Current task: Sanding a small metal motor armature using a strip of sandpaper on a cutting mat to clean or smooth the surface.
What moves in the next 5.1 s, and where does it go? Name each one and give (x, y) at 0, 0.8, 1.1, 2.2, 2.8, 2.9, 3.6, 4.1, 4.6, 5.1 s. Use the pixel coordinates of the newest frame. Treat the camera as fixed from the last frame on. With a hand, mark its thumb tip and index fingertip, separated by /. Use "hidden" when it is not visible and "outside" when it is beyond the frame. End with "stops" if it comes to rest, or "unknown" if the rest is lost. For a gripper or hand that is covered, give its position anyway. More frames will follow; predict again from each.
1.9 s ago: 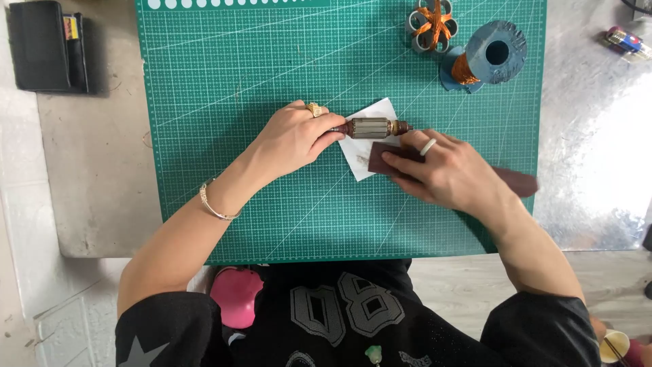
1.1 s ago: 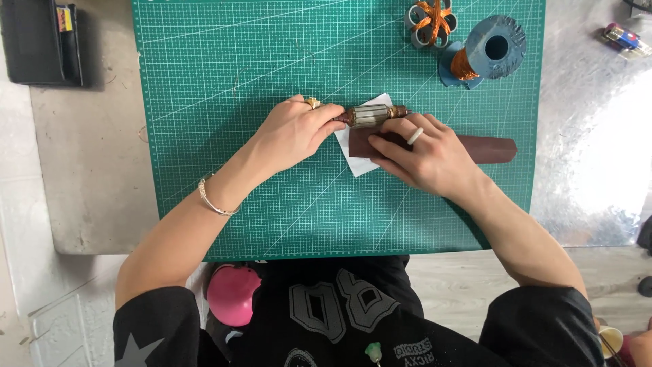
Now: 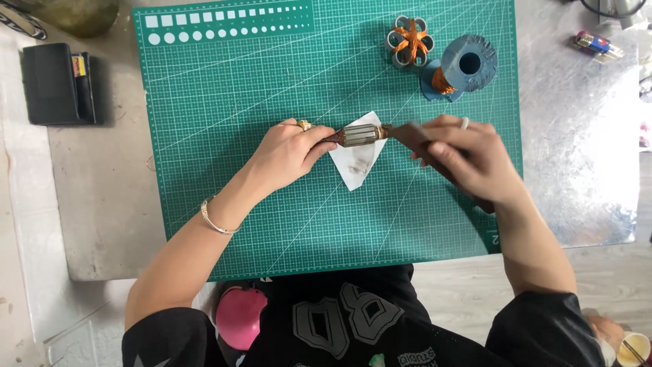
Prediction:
dark brown sandpaper strip: (442, 163) (417, 172) (427, 172) (417, 168) (424, 172) (431, 178) (442, 167) (448, 159) (474, 154) (461, 153)
right hand: (430, 148)/(412, 145) (364, 170)/(357, 161) (375, 168)/(369, 159) (367, 173)/(357, 164) (365, 179)/(361, 159) (373, 181)/(371, 162) (389, 175)/(377, 156) (428, 154)/(408, 140) (453, 133)/(434, 134) (436, 130)/(418, 113)

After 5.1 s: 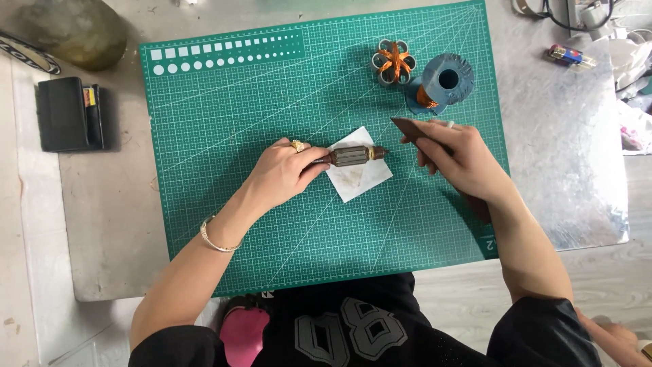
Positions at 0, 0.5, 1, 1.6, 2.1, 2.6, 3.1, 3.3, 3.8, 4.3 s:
dark brown sandpaper strip: (444, 163) (419, 181) (407, 178) (419, 190) (440, 178) (426, 168) (446, 177) (434, 171) (437, 168) (453, 173)
right hand: (419, 143)/(402, 128) (377, 189)/(360, 176) (363, 183)/(354, 180) (373, 199)/(363, 186) (398, 190)/(386, 177) (382, 186)/(371, 177) (402, 195)/(386, 186) (397, 190)/(380, 180) (394, 184)/(380, 175) (417, 186)/(396, 177)

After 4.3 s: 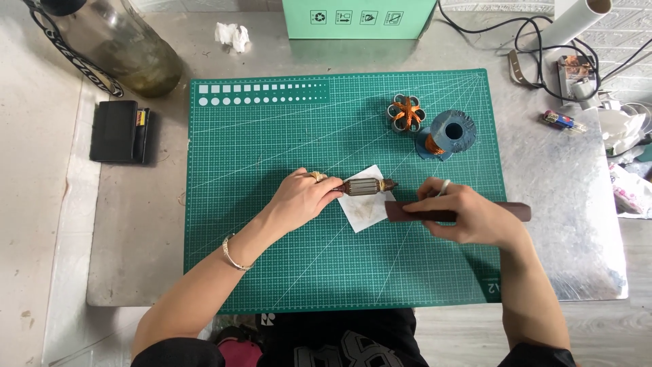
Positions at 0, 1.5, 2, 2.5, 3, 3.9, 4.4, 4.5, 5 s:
dark brown sandpaper strip: (456, 212) (456, 192) (456, 194) (457, 194) (457, 194) (456, 194) (520, 315) (514, 309) (485, 278)
right hand: (424, 222)/(405, 211) (421, 195)/(412, 174) (420, 195)/(410, 174) (420, 197)/(410, 176) (419, 196)/(408, 175) (418, 198)/(408, 177) (409, 342)/(391, 320) unknown

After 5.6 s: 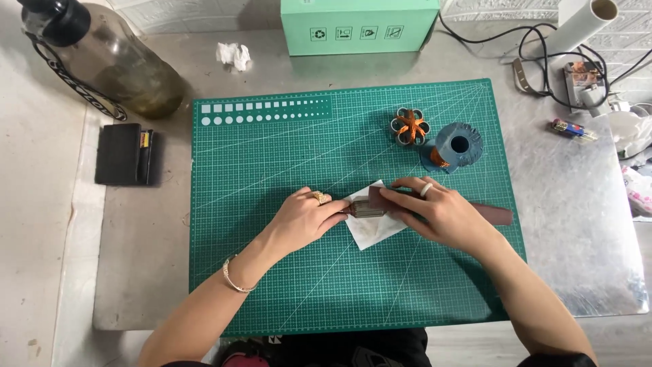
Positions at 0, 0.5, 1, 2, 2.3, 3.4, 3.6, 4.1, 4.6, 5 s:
small metal motor armature: (367, 209) (367, 208) (365, 211) (359, 204) (346, 205) (342, 204) (353, 205) stops
dark brown sandpaper strip: (441, 207) (441, 206) (439, 215) (434, 209) (418, 206) (415, 201) (428, 202) (440, 203) (431, 208) (431, 205)
right hand: (397, 211)/(383, 194) (398, 209)/(388, 191) (396, 219)/(381, 191) (388, 216)/(376, 205) (373, 212)/(356, 202) (366, 213)/(350, 201) (377, 212)/(359, 200) (392, 205)/(373, 195) (387, 210)/(372, 201) (384, 212)/(368, 206)

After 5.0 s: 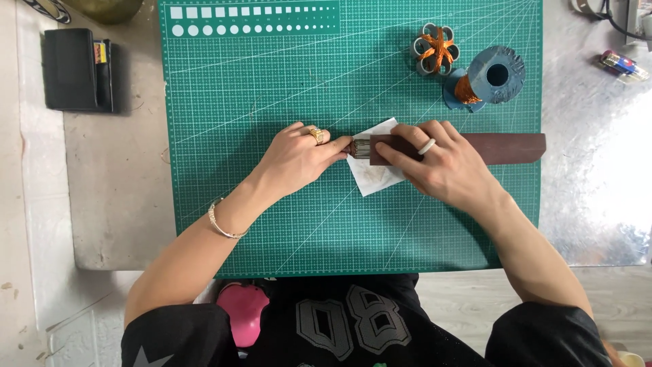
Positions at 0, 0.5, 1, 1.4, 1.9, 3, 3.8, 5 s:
right hand: (399, 155)/(382, 147) (392, 156)/(374, 144) (397, 155)/(380, 145) (393, 160)/(392, 148) (400, 158)/(398, 154) (390, 159)/(373, 153) stops

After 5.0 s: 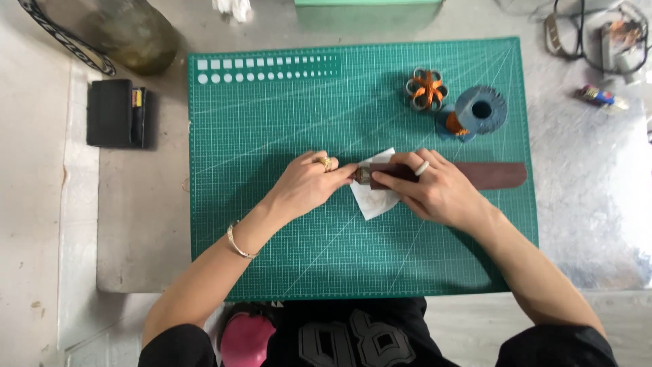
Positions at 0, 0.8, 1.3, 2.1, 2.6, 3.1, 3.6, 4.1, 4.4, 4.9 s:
dark brown sandpaper strip: (448, 175) (462, 175) (467, 175) (456, 179) (455, 179) (462, 180) (458, 179) (451, 178) (454, 178) (448, 180)
right hand: (394, 189)/(376, 181) (409, 191)/(392, 185) (410, 191)/(395, 182) (402, 195)/(383, 188) (403, 194)/(383, 187) (407, 195)/(387, 187) (403, 196)/(384, 189) (396, 196)/(377, 188) (400, 195)/(381, 188) (395, 196)/(375, 187)

